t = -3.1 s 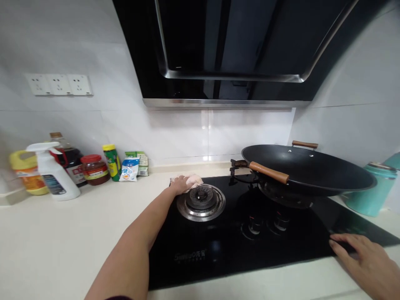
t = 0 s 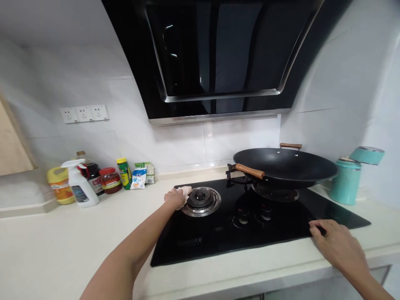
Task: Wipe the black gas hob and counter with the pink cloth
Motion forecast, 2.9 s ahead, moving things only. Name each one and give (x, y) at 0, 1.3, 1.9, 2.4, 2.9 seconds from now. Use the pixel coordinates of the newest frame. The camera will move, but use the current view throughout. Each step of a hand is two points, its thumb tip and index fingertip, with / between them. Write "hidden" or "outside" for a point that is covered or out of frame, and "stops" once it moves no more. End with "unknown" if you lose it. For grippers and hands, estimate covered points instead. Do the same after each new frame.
pink cloth: (183, 193) (228, 204) (226, 224) (277, 238) (273, 239)
left hand: (187, 197)/(180, 192) (235, 206)/(230, 196) (231, 237)/(232, 223) (305, 260)/(279, 228) (299, 250)/(268, 219)

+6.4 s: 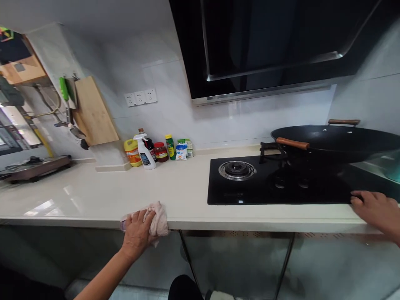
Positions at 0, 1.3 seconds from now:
pink cloth: (151, 222) (282, 221)
left hand: (153, 229)/(153, 213) (292, 235)/(294, 210)
right hand: (355, 195)/(351, 191) (287, 238)/(292, 208)

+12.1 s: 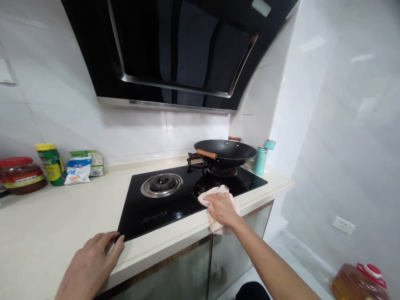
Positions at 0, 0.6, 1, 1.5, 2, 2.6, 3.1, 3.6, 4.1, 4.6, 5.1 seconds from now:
pink cloth: (217, 204) (189, 235) (188, 236) (165, 249) (150, 276) (161, 281) (200, 273) (185, 255) (164, 236) (175, 226) (191, 210)
left hand: (121, 239)/(120, 238) (118, 241)/(118, 241) (128, 252)/(133, 241) (162, 288)/(147, 259) (153, 275)/(129, 244) (150, 252)/(154, 242) (173, 282)/(173, 277) (154, 245)/(150, 245) (129, 219)/(127, 211) (165, 220)/(155, 211) (190, 195)/(190, 191)
right hand: (210, 204)/(203, 201) (178, 236)/(174, 233) (180, 225)/(176, 228) (152, 241)/(145, 247) (153, 237)/(153, 242) (174, 263)/(168, 245) (225, 233)/(220, 233) (216, 218)/(217, 214) (206, 196)/(205, 198) (237, 188)/(236, 190) (235, 190)/(236, 189)

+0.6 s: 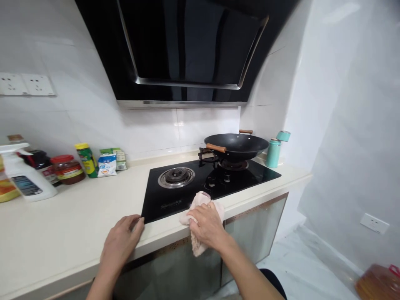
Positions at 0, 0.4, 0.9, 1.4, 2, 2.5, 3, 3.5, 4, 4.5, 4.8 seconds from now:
pink cloth: (201, 220) (200, 221) (181, 230) (169, 249) (178, 253) (212, 252) (198, 236) (180, 221) (188, 212) (203, 200) (204, 192)
left hand: (143, 221)/(143, 222) (151, 230)/(154, 222) (180, 261)/(166, 237) (171, 249)/(151, 224) (168, 230)/(171, 223) (189, 257)/(189, 253) (171, 225)/(168, 226) (150, 204)/(147, 198) (180, 207)/(171, 200) (201, 186)/(201, 183) (208, 176)/(208, 176)
right hand: (191, 220)/(188, 218) (193, 211)/(189, 214) (170, 223)/(164, 227) (169, 218)/(170, 222) (188, 240)/(183, 226) (234, 220)/(230, 220) (226, 207)/(227, 203) (216, 187)/(216, 189) (247, 180)/(247, 182) stops

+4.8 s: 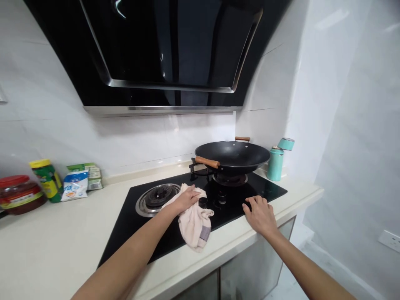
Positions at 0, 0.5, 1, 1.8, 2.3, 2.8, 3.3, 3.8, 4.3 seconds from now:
pink cloth: (194, 218) (192, 204) (195, 202) (202, 197) (209, 201) (216, 218) (215, 211) (211, 232) (168, 247)
left hand: (200, 197)/(200, 195) (209, 193)/(206, 188) unknown

